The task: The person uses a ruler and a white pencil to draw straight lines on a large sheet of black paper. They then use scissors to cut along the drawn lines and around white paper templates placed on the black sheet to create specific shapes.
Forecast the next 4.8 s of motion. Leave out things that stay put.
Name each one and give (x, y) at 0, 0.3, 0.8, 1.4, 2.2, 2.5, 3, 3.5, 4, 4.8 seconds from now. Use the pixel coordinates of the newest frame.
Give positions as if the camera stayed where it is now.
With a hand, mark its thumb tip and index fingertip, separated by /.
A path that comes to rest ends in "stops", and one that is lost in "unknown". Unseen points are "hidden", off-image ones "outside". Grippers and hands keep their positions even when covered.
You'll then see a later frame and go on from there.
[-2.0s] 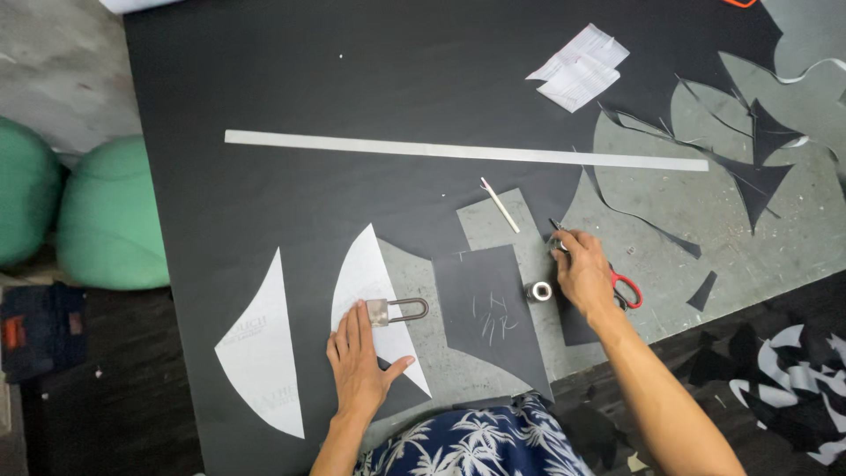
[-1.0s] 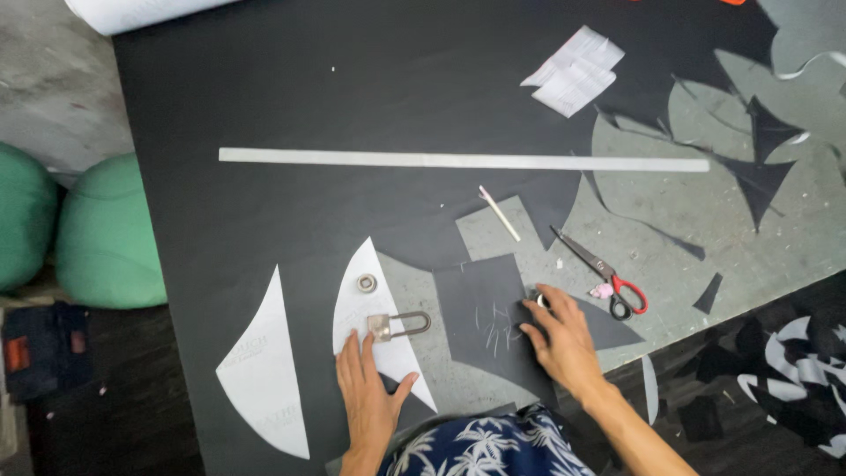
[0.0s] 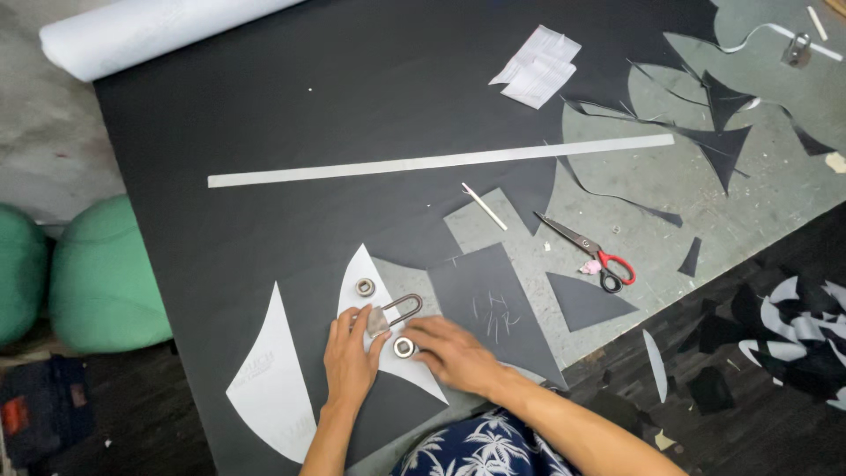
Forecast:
black cut piece with white writing: (489, 311) (482, 305) (477, 283) (543, 165) stops
red and black handled scissors: (592, 251) (592, 251) (592, 251) (592, 251) (590, 259) (574, 273) (528, 441) (514, 451) stops
left hand: (387, 334)/(368, 306) (385, 336)/(365, 306) (385, 336)/(362, 306) (382, 336)/(354, 311) (415, 363)/(388, 340) (411, 373)/(386, 339) (420, 383)/(393, 336) (419, 418)/(430, 395) (420, 419)/(433, 397) (414, 411)/(432, 395)
right hand: (418, 357)/(405, 331) (500, 312)/(518, 276) (493, 262)/(489, 257) (594, 198)/(596, 178) (611, 294)/(605, 260) (602, 326)/(586, 287) outside/(553, 473) outside outside outside

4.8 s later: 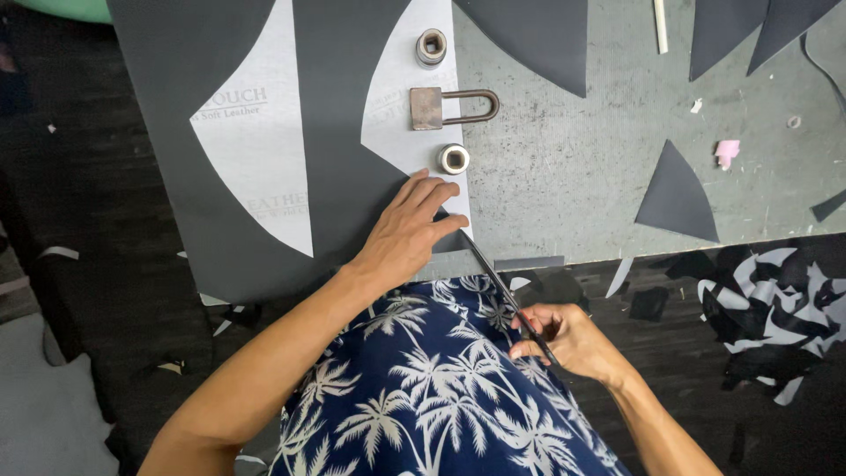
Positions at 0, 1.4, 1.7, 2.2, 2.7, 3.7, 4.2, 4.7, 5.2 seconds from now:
red and black handled scissors: (512, 304) (503, 287) (502, 286) (498, 282) (488, 267) (475, 233) (475, 227) (465, 216) (450, 202)
left hand: (432, 230)/(462, 221) (427, 207)/(439, 182) (436, 226)/(440, 183) (429, 238)/(439, 190) (406, 208)/(431, 183) (404, 213)/(405, 151) (406, 215)/(405, 153) (408, 219)/(384, 134) (407, 220)/(360, 109)
right hand: (511, 354)/(513, 333) (499, 335)/(506, 315) (497, 332)/(514, 315) (499, 335)/(498, 310) (492, 324)/(492, 302) (486, 290)/(489, 270) (490, 281)/(491, 261) (481, 269)/(483, 249) (466, 257)/(470, 239)

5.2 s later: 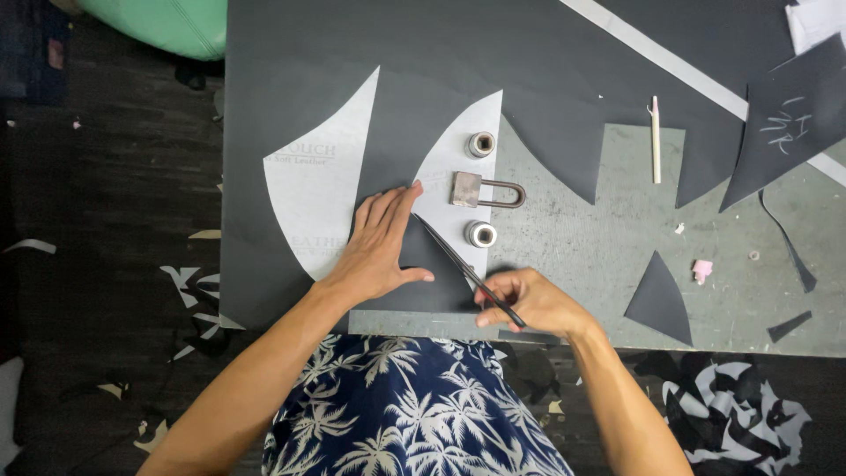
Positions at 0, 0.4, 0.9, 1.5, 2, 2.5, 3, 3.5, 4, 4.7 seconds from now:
red and black handled scissors: (471, 274) (462, 267) (454, 266) (417, 282) (388, 289) (383, 281) (381, 274) (381, 279) (371, 290) (414, 205)
left hand: (431, 282)/(414, 185) (430, 283)/(409, 181) (430, 280)/(416, 182) (382, 203)/(425, 176) (369, 203)/(423, 180) (377, 195)/(422, 178) (489, 180)/(509, 125) (489, 178)/(500, 150) (490, 186)/(497, 141) (485, 184)/(492, 143)
right hand: (478, 325)/(481, 309) (469, 319)/(473, 303) (462, 318)/(467, 303) (400, 327)/(412, 329) (352, 325)/(361, 325) (344, 315)/(355, 320) (341, 298)/(350, 308) (341, 298)/(353, 303) (345, 289)/(348, 286) (354, 281)/(357, 273)

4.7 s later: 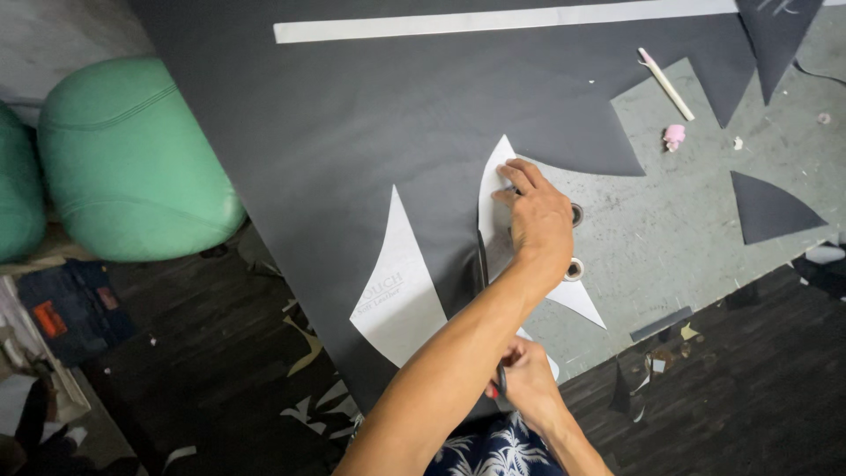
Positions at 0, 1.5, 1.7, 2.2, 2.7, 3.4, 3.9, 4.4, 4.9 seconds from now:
red and black handled scissors: (484, 271) (478, 242) (477, 233) (470, 225) (468, 210) (473, 202) (560, 364) (647, 251) (604, 255)
white curved template with black back: (502, 238) (502, 238) (502, 238) (502, 238) (502, 238) (502, 238) (502, 238) (502, 238) (556, 242)
left hand: (536, 221)/(520, 184) (533, 214)/(520, 174) (531, 211)/(520, 170) (529, 205)/(518, 173) (528, 206)/(517, 173) (524, 194)/(515, 170) (504, 206)/(504, 175) (547, 229)/(544, 193) (524, 208)/(520, 175)
right hand: (479, 367)/(475, 358) (441, 286)/(459, 295) (438, 277)/(455, 294) (430, 248)/(437, 269) (425, 224)/(430, 248) (425, 215)/(433, 234) (575, 383)/(586, 387) (630, 301)/(640, 298) (606, 303)/(608, 295)

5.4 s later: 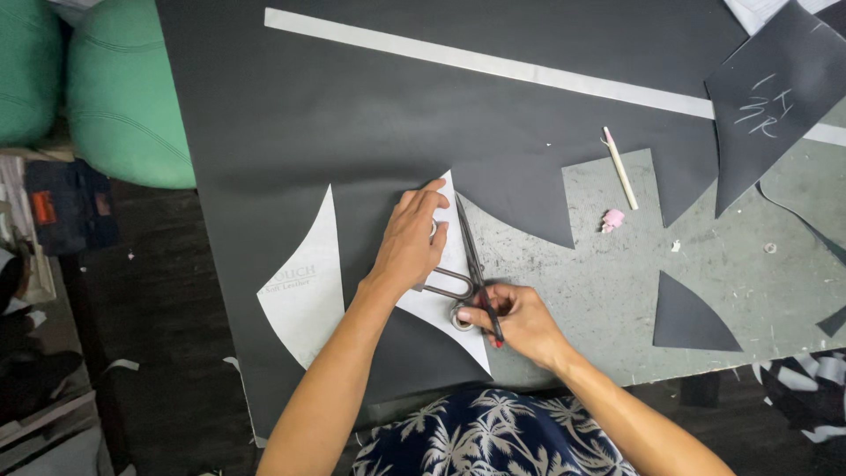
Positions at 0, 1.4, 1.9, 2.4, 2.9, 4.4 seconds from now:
small metal socket: (431, 230) (431, 230) (432, 223) (513, 251) (552, 243) (579, 256)
large metal socket: (461, 319) (461, 319) (461, 319) (499, 313) (537, 307) hidden
metal padlock: (442, 282) (442, 282) (455, 278) (542, 275) (569, 270) (566, 269)
red and black handled scissors: (476, 275) (471, 253) (562, 275) (636, 291) (638, 301) (638, 301)
white curved template with black back: (439, 284) (442, 268) (446, 262) (446, 262) (446, 262) (438, 243)
white pencil: (620, 168) (620, 168) (620, 168) (620, 168) (620, 168) (502, 276)
left hand: (443, 225)/(443, 207) (444, 225)/(442, 192) (454, 263)/(438, 214) (521, 278)/(507, 240) (520, 276)/(523, 245) (464, 284)/(449, 282)
right hand: (461, 314)/(475, 314) (448, 288)/(468, 292) (547, 321)/(570, 288) (638, 344)/(658, 300) (640, 264)/(655, 237) (516, 317)/(512, 280)

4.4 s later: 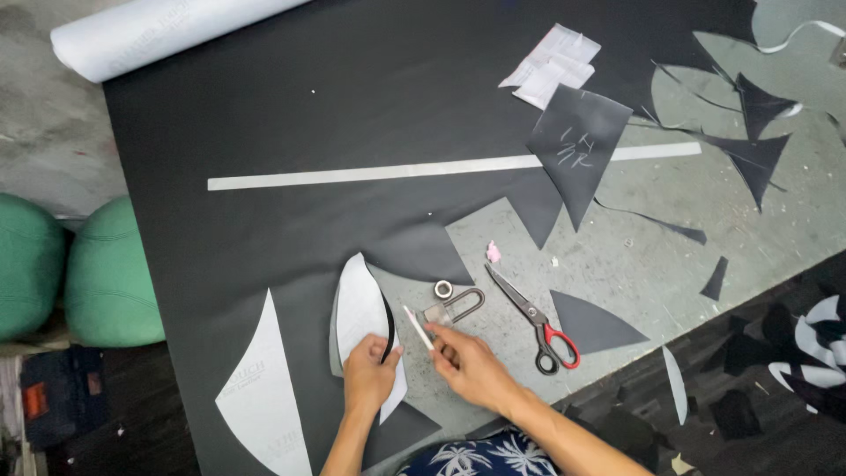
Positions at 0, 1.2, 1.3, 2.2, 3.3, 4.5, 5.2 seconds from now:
white curved template with black back: (362, 317) (370, 311) (371, 309) (371, 308) (342, 329) (307, 356) (307, 356)
white pencil: (419, 329) (438, 300) (433, 304) (440, 343) (446, 312) (403, 348) (424, 333)
curved black cut piece: (389, 324) hidden hidden hidden (389, 327) (369, 311) (375, 314)
left hand: (399, 349)/(387, 352) (406, 345)/(394, 348) (406, 346)/(395, 349) (409, 339)/(397, 348) (345, 355)/(346, 364) (407, 375)/(357, 326) (409, 371)/(357, 323)
right hand: (434, 359)/(425, 329) (446, 320)/(443, 304) (446, 325)/(440, 307) (461, 369)/(433, 348) (435, 323)/(432, 314) (386, 354)/(378, 349) (409, 335)/(407, 332)

